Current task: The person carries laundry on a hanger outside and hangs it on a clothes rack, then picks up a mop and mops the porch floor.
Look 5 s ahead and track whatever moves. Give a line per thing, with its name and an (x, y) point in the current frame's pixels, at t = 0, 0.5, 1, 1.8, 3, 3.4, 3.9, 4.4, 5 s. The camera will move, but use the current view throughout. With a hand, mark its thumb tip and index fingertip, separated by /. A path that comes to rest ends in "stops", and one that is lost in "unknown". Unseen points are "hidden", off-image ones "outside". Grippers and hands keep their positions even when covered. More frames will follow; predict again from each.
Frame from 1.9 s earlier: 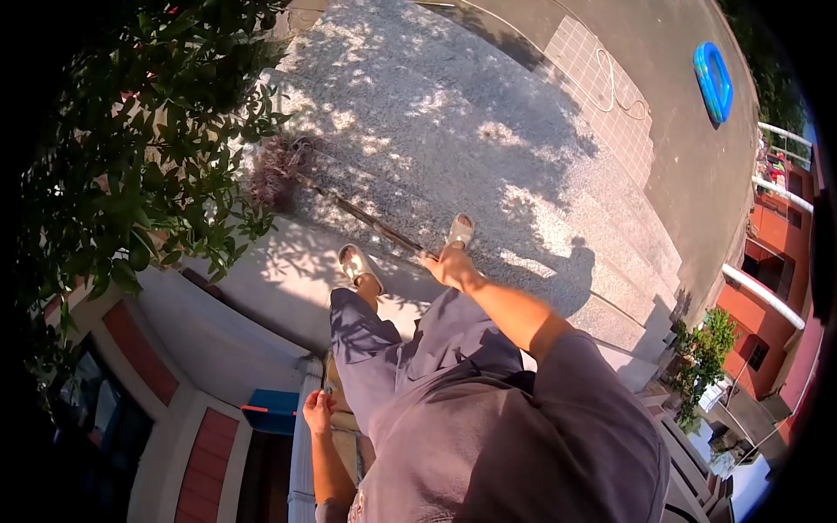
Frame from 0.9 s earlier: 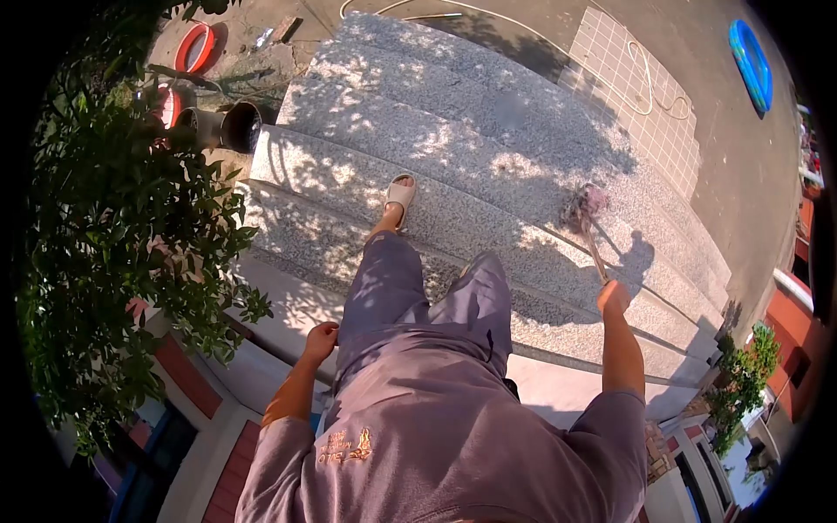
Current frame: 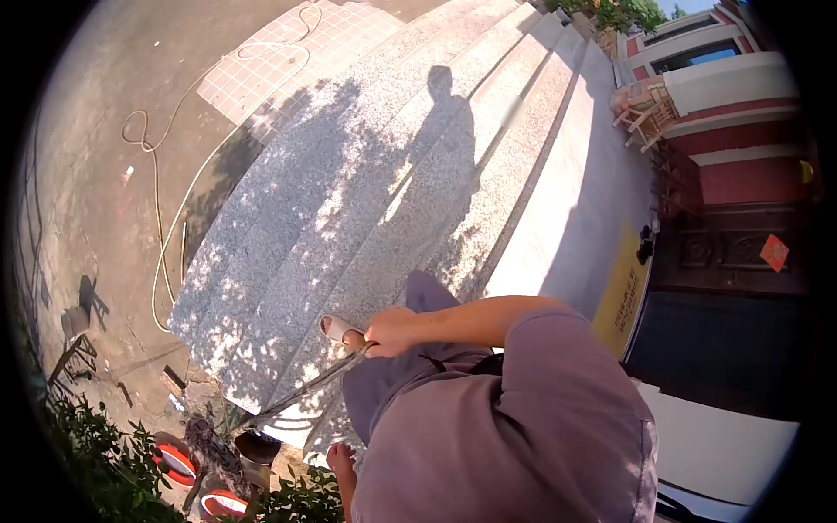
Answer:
string mop with wooden handle: (268, 413) (562, 218) (626, 290) (634, 279) (660, 152) (669, 143) (682, 170) (683, 193) (675, 158)
left hand: (341, 442)/(342, 441) (369, 329)/(366, 331) (485, 212)/(478, 211) (595, 163)/(589, 162) (656, 143)/(652, 142) (660, 139)/(656, 139) (668, 126)/(664, 125) (661, 117)/(659, 116) (654, 96)/(651, 95)
right hand: (373, 354)/(380, 343) (584, 310)/(579, 321) (614, 356)/(605, 368) (626, 310)/(620, 319) (669, 176)/(668, 179) (677, 166)/(677, 169) (692, 196)/(692, 200) (702, 196)/(703, 201) (683, 165)/(683, 169)

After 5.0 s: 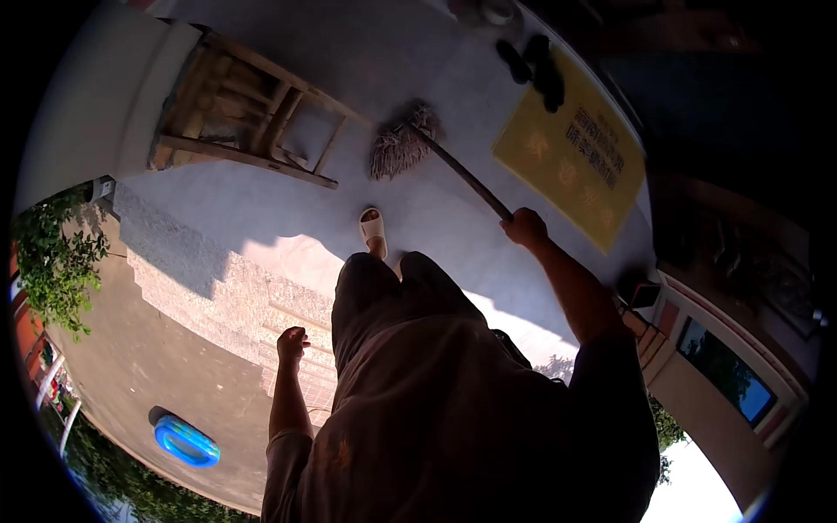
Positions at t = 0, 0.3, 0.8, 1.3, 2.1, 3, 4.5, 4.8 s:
string mop with wooden handle: (441, 154) (439, 107) (570, 158) (509, 62) outside outside hidden (122, 18)
left hand: (303, 329)/(303, 328) (286, 297)/(285, 297) (375, 253)/(369, 254) (375, 247)/(372, 252) (316, 158)/(320, 166) (205, 5)/(210, 9) outside unknown
right hand: (503, 224)/(515, 229) (520, 199)/(531, 204) (636, 228)/(645, 242) (584, 106)/(600, 118) outside outside unknown

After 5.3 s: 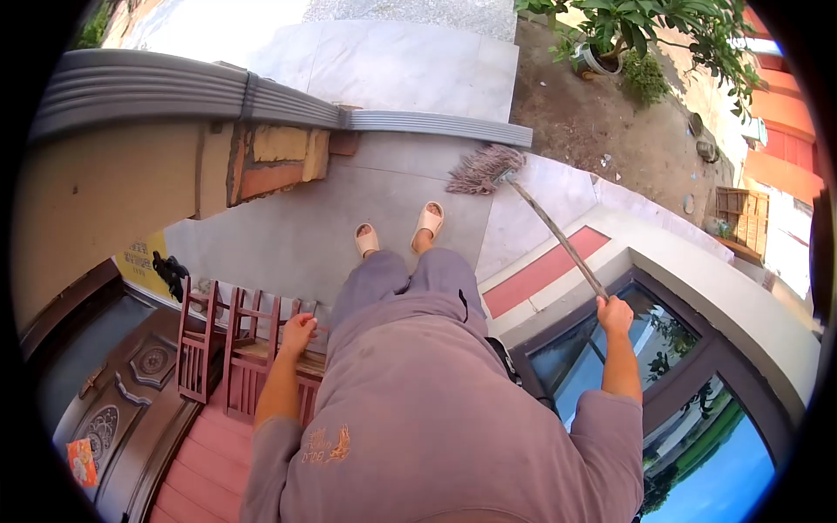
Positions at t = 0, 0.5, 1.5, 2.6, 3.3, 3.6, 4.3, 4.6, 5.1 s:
string mop with wooden handle: (539, 213) (661, 193) (438, 43) (457, 7) outside outside outside outside outside
left hand: (314, 321)/(314, 320) (317, 293)/(317, 295) (333, 291)/(335, 293) (338, 192)/(339, 195) (376, 174)/(380, 176) (336, 68)/(339, 78) (324, 36)/(330, 44) (264, 24)/(270, 30) (247, 37)/(252, 42)
right hand: (600, 296)/(609, 303) (681, 262)/(684, 279) (530, 77)/(546, 86) (583, 30)/(605, 49) outside outside outside outside outside

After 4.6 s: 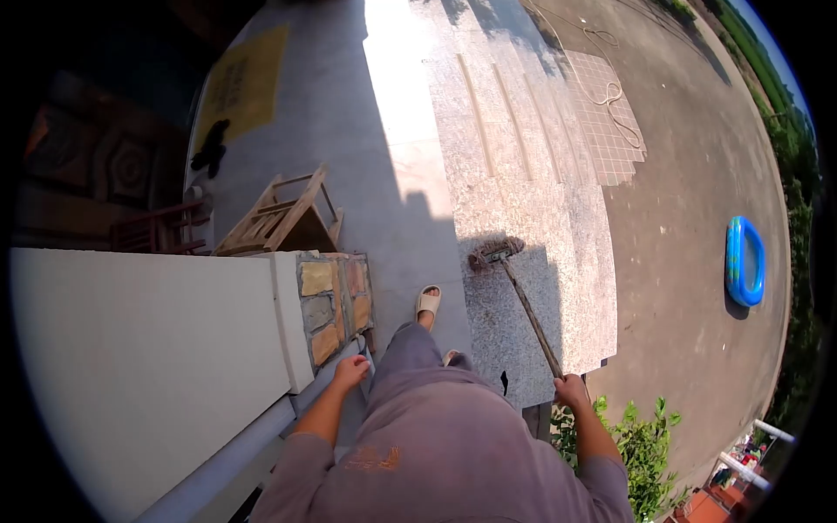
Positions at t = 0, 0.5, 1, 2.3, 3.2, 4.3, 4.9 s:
string mop with wooden handle: (521, 295) (491, 251) (533, 428) (503, 190) (532, 422) (477, 40) outside
left hand: (369, 364)/(368, 364) (351, 357)/(350, 357) (365, 348)/(362, 346) (353, 350)/(352, 350) (384, 255)/(380, 253) (332, 61)/(330, 67) (328, 1)/(327, 5)
right hand: (556, 381)/(557, 386) (525, 344)/(527, 358) (548, 447)/(550, 452) (514, 247)/(515, 252) (545, 435)/(549, 436) (499, 45)/(505, 51) outside

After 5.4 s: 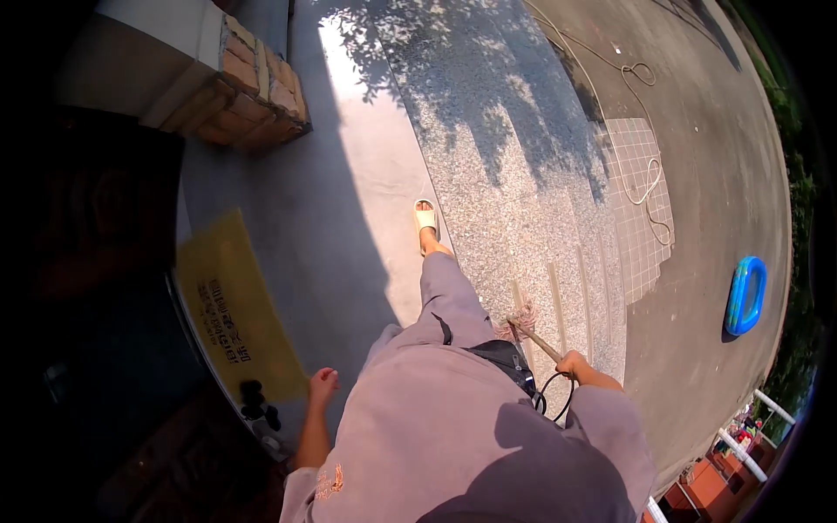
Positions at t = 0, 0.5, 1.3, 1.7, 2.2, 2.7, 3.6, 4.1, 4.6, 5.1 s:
string mop with wooden handle: (532, 336) (490, 157) outside outside outside outside outside outside outside outside
left hand: (335, 371)/(334, 369) (288, 230)/(288, 232) (251, 70)/(252, 74) (258, 6)/(259, 9) outside/(265, 5) outside (257, 3)/(259, 6) outside outside (189, 18)/(191, 21)
right hand: (563, 365)/(563, 369) (531, 177)/(540, 180) outside outside outside outside outside outside outside outside

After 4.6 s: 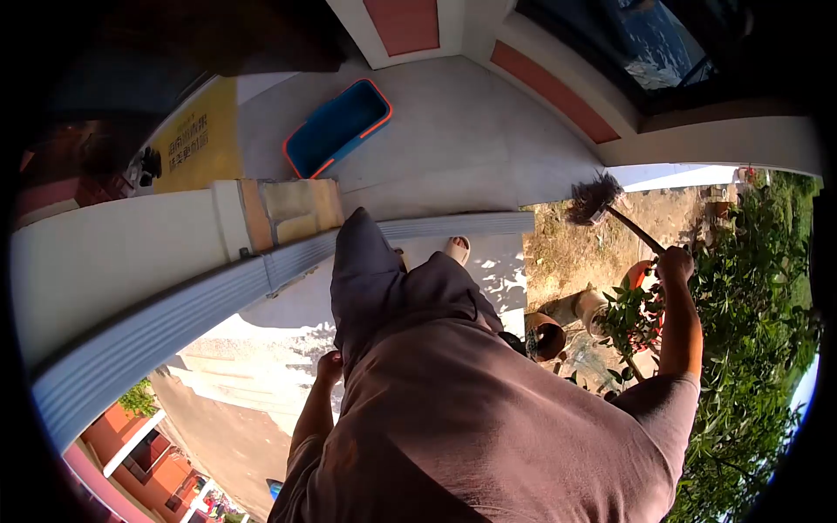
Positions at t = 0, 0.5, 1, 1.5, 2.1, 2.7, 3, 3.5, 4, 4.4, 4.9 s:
string mop with wooden handle: (623, 220) (565, 140) (443, 52) (435, 53) (337, 26) (233, 21) (251, 27) (296, 18) (306, 34) (326, 45) (352, 67)
dark brown door leaf with ornate handle: (216, 39) (216, 39) outside outside (141, 43) (135, 96) (161, 102) (147, 100) (138, 95) (148, 81) (149, 75)
left hand: (343, 358)/(343, 357) (326, 187)/(326, 188) outside outside (101, 65)/(108, 63) (94, 136)/(94, 137) (99, 134)/(99, 136) (93, 132)/(94, 135) (86, 135)/(87, 137) (83, 128)/(85, 129) (82, 120)/(84, 122)
right hand: (665, 256)/(670, 261) (675, 223)/(688, 244) (589, 115)/(607, 149) (556, 117)/(567, 147) (446, 31)/(452, 45) (273, 19)/(285, 24) (279, 26)/(289, 27) (321, 42)/(331, 48) (339, 55)/(353, 61) (369, 63)/(385, 69) (401, 95)/(418, 104)

